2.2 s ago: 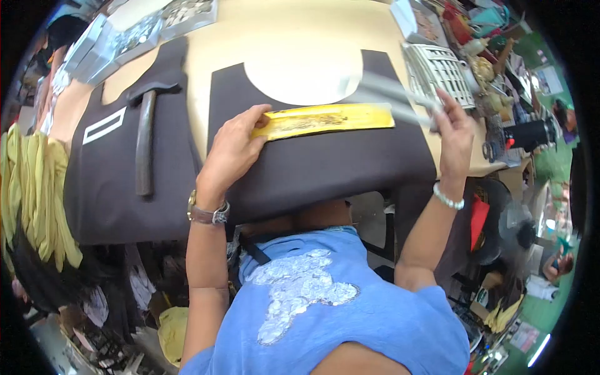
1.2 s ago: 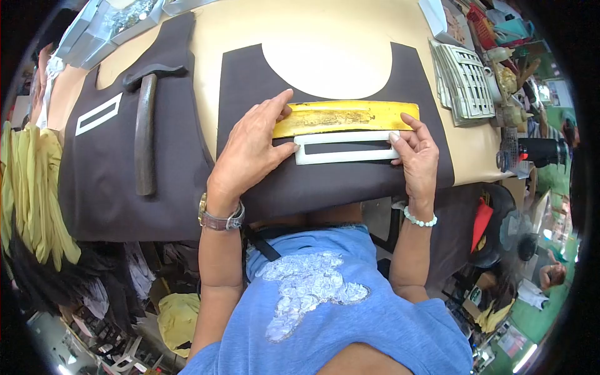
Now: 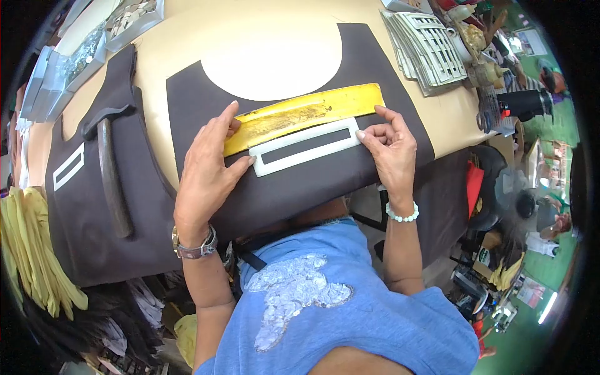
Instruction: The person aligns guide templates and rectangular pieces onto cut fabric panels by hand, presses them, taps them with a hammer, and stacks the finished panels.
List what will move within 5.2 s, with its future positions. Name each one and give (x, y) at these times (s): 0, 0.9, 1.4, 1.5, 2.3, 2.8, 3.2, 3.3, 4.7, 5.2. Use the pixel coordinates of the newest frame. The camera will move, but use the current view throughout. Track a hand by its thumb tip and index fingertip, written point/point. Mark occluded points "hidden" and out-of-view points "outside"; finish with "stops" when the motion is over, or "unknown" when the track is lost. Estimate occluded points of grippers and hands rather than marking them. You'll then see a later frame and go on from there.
yellow guide template strip: (303, 112) (303, 112) (303, 112) (303, 112) (303, 112) (297, 105) (268, 10) stops
white rectangular slotted piece: (306, 146) (310, 144) (307, 142) (307, 142) (307, 142) (307, 142) (307, 142) (307, 142) (48, 272) (41, 179)
dark fabric panel: (309, 174) (309, 174) (309, 174) (309, 174) (309, 174) (309, 174) (309, 174) (309, 174) (111, 279) (100, 214)
left hand: (247, 160)/(237, 103) (253, 178)/(263, 162) (241, 190)/(262, 159) (239, 189)/(261, 158) (248, 195)/(260, 158) (234, 183)/(231, 151) (222, 170)/(189, 150) (223, 170)/(194, 151) unknown
right hand: (360, 133)/(374, 110) (372, 145)/(362, 129) (285, 173)/(281, 138) (315, 160)/(310, 125) (330, 178)/(326, 144) (365, 123)/(370, 93) (312, 26)/(321, 9) (340, 39)/(355, 30) (72, 230)/(59, 176) (91, 112)/(76, 81)

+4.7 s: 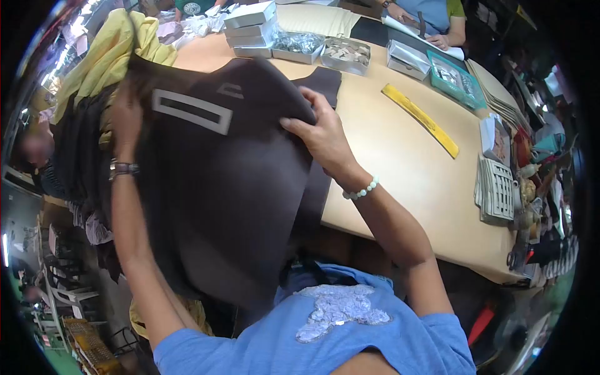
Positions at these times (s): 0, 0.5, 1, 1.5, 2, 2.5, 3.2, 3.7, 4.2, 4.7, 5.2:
white rectangular slotted piece: (191, 112) (243, 75) (247, 91) stops
dark fabric panel: (225, 178) (254, 138) (258, 148) (263, 142) stops
dark fabric panel: hidden hidden hidden hidden hidden hidden hidden hidden (452, 322) (450, 321) (509, 281)
hammer: hidden hidden hidden hidden hidden (355, 101) (293, 129) (303, 130) stops
left hand: (132, 90)/(130, 75) (203, 56)/(204, 41) (218, 86)/(210, 81) (280, 95)/(271, 78) (278, 100)/(270, 85) (285, 102)/(269, 83) (275, 99)/(274, 87) (269, 94)/(270, 84) (289, 88)/(288, 64) (408, 204)/(412, 173) (430, 258)/(444, 213)
right hand: (283, 120)/(297, 92) (325, 88)/(332, 64) (319, 95)/(331, 80) (320, 88)/(328, 76) (305, 130)/(297, 112) (355, 99)/(350, 93) (290, 126)/(287, 116) (367, 231)/(370, 206) (462, 278)/(474, 280) (465, 280)/(468, 278) (536, 289)/(542, 270)

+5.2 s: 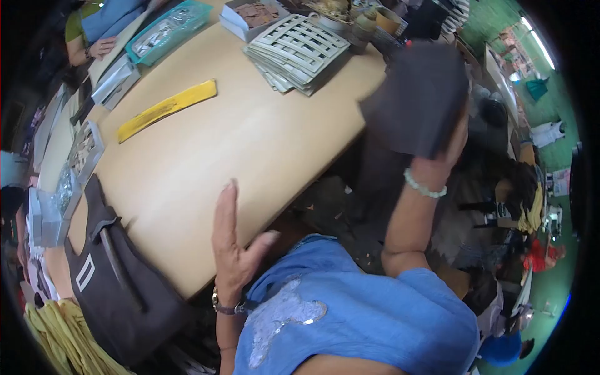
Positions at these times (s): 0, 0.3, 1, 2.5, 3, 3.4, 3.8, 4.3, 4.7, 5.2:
yellow guide template strip: (165, 108) (165, 108) (165, 108) (165, 108) (213, 167) (211, 158) stops
dark fabric panel: (408, 127) (263, 105) (222, 190) (235, 194) stops
left hand: (275, 234)/(231, 185) (246, 205)/(197, 162) (187, 246)/(138, 235) (247, 222)/(216, 201) (175, 225)/(150, 219) (176, 225)/(152, 215) (179, 225)/(158, 211) stops
right hand: (463, 90)/(444, 61) (137, 68)/(124, 53) (267, 190)/(281, 148) (200, 129)/(196, 117) (261, 125)/(259, 108) (265, 123)/(261, 103) (264, 124)/(261, 104) (262, 126)/(259, 105) (255, 133)/(253, 121) (255, 133)/(253, 122)

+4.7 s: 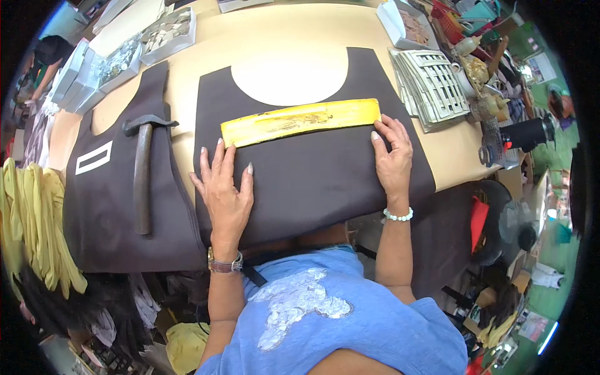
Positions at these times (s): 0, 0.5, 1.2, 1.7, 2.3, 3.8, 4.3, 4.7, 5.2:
yellow guide template strip: (301, 119) (300, 119) (297, 120) (299, 120) (300, 119) (303, 118) (323, 117) (321, 116) (304, 119)

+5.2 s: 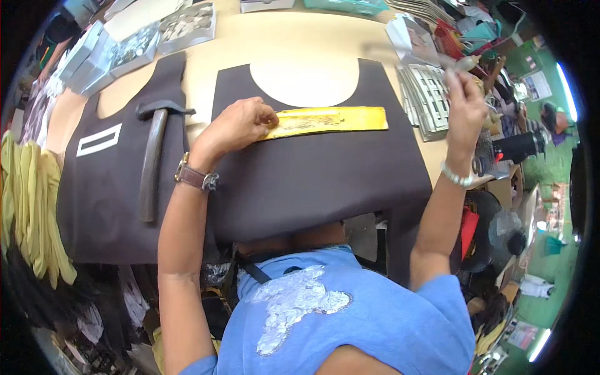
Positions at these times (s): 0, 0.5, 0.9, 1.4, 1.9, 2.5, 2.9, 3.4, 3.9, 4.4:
white rectangular slotted piece: (408, 53) (321, 146) stops
left hand: (267, 128)/(272, 122) (260, 128)/(271, 121) (271, 143)/(271, 120) (271, 141)/(270, 120) (273, 142)/(271, 120) (274, 142)/(272, 121) (275, 141)/(272, 121) (263, 167)/(283, 149) stops
right hand: (448, 74)/(446, 71) (361, 142)/(367, 126) (361, 140)/(369, 123) (363, 139)/(373, 124) (365, 140)/(376, 126) (365, 140)/(376, 126) (362, 141)/(367, 132) (347, 144)/(343, 126) (337, 154)/(333, 129) (358, 141)/(356, 119)

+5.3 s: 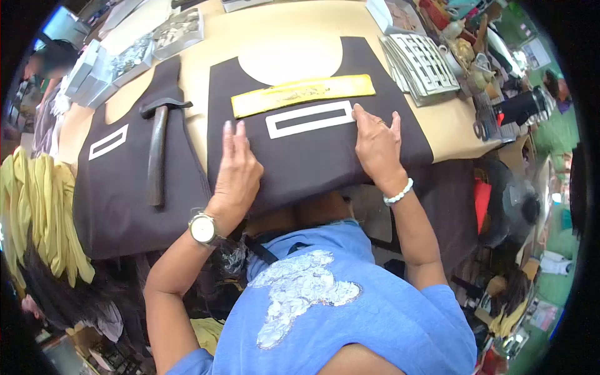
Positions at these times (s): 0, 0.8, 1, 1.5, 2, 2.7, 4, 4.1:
white rectangular slotted piece: (310, 119) (310, 119) (311, 132) (55, 190) (85, 163) (102, 150) (115, 145) (115, 145)
dark fabric panel: (314, 150) (314, 142) (318, 151) (118, 251) hidden (145, 204) (147, 185) (147, 185)
hammer: (157, 148) (157, 148) (157, 148) (157, 148) (157, 148) hidden (181, 104) (181, 105)
left hand: (245, 165)/(242, 142) (243, 152)/(224, 136) (243, 158)/(238, 134) unknown
right hand: (361, 124)/(359, 108) (387, 99)/(403, 97) (397, 106)/(401, 106) (215, 21)/outside unknown

